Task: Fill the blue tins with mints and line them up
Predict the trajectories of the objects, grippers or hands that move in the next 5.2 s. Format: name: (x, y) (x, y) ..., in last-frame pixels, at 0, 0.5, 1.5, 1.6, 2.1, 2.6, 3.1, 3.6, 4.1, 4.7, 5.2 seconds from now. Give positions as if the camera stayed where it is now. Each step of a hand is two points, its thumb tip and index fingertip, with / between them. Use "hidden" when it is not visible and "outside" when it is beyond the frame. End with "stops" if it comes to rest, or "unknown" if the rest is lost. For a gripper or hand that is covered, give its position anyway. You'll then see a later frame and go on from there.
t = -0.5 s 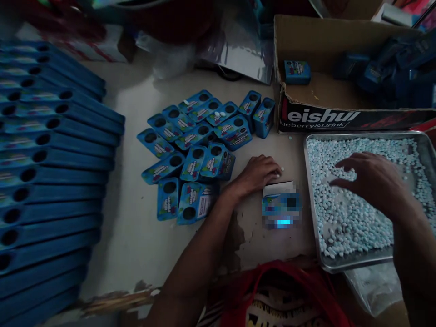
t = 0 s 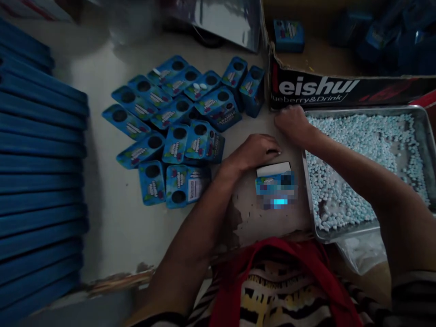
blue mint tin: (276, 183) (276, 183) (276, 183) (276, 183) (276, 183) (281, 178) (337, 180) (333, 180) (284, 181) stops
handful of pale mints: hidden hidden hidden hidden hidden (343, 181) (395, 178) (379, 179) hidden hidden hidden
left hand: (277, 154)/(281, 156) (258, 141)/(259, 135) (337, 193)/(353, 190) (294, 194)/(304, 184) (273, 192)/(251, 164) (285, 183)/(267, 166) (330, 185)/(329, 170) (329, 186)/(331, 172) (287, 185)/(272, 173) (265, 195)/(244, 167) (260, 193)/(242, 171)

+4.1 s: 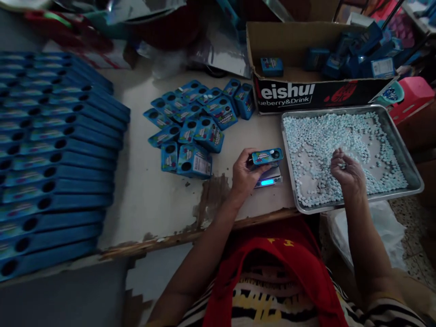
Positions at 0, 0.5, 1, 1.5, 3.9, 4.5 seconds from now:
left hand: (270, 164)/(258, 155) (249, 165)/(233, 145) (243, 160)/(230, 146) (264, 166)/(253, 145) (113, 172)/(109, 164) (214, 181)/(213, 175)
right hand: (338, 147)/(340, 153) (331, 145)/(330, 145) (323, 149)/(326, 150) (303, 149)/(305, 150) (293, 149)/(292, 130) (330, 134)/(333, 142)

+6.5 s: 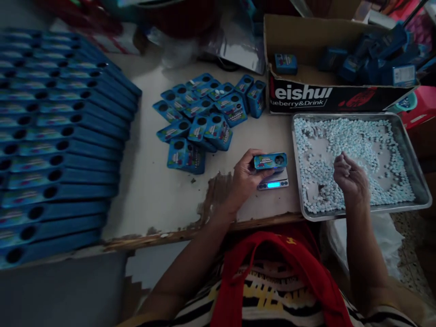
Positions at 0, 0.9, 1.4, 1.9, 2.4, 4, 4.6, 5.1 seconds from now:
blue mint tin: (270, 163) (269, 164) (269, 164) (296, 168) (299, 157) (269, 163) (270, 162) (276, 149)
handful of pale mints: (344, 169) (335, 164) (330, 168) hidden hidden hidden hidden hidden
left hand: (277, 170)/(265, 158) (230, 158)/(217, 145) (253, 173)/(236, 146) (286, 163)/(301, 158) (297, 161)/(309, 161) (247, 163)/(237, 150) (268, 171)/(259, 146) (290, 163)/(299, 160)
right hand: (342, 155)/(347, 155) (329, 154)/(334, 152) (320, 157)/(324, 158) (338, 147)/(317, 154) (314, 152)/(307, 150) unknown

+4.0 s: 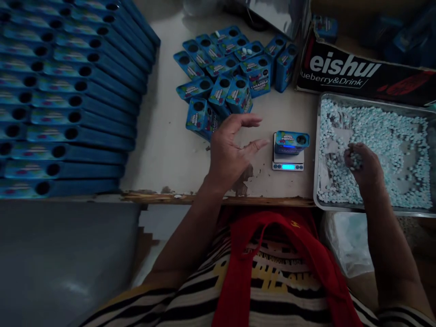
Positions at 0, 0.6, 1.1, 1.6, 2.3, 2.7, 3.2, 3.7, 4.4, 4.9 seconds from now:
blue mint tin: (292, 142) (290, 142) (302, 128) (297, 139) (290, 141) (290, 141) (290, 141) (283, 120) outside outside
blue mint tin: (239, 95) (239, 95) (239, 95) (239, 95) (239, 95) (239, 95) (239, 95) (239, 95) (274, 118) (290, 144)
left hand: (269, 138)/(260, 121) (285, 152)/(280, 124) (311, 147)/(322, 146) (294, 146)/(291, 131) (246, 139)/(241, 120) (247, 144)/(244, 125) (250, 155)/(251, 136) (276, 128)/(289, 111) outside unknown

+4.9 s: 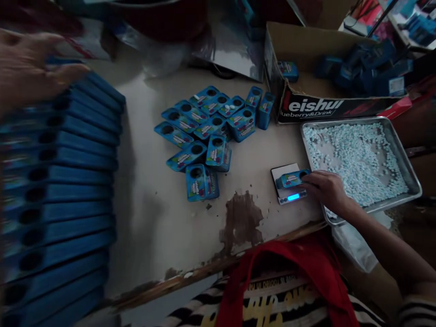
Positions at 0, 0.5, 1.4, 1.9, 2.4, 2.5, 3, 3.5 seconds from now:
right hand: (298, 184)/(299, 184) (336, 174)/(337, 165) (313, 177)/(311, 171) unknown

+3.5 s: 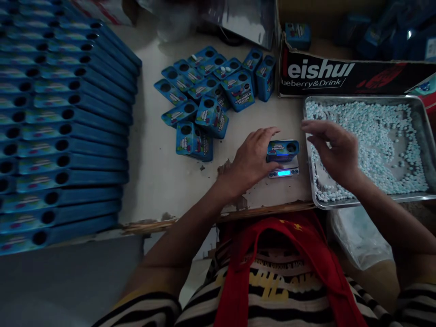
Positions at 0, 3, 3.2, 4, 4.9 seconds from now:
blue mint tin: (193, 141) (193, 141) (193, 141) (292, 143) (279, 150)
left hand: (279, 164)/(278, 132) (246, 163)/(240, 138) (267, 161)/(255, 128) (283, 143)/(291, 135) (258, 163)/(247, 142)
right hand: (308, 136)/(296, 132) (336, 150)/(340, 150) (328, 157)/(336, 156) (311, 130)/(304, 140) (290, 146)/(277, 134)

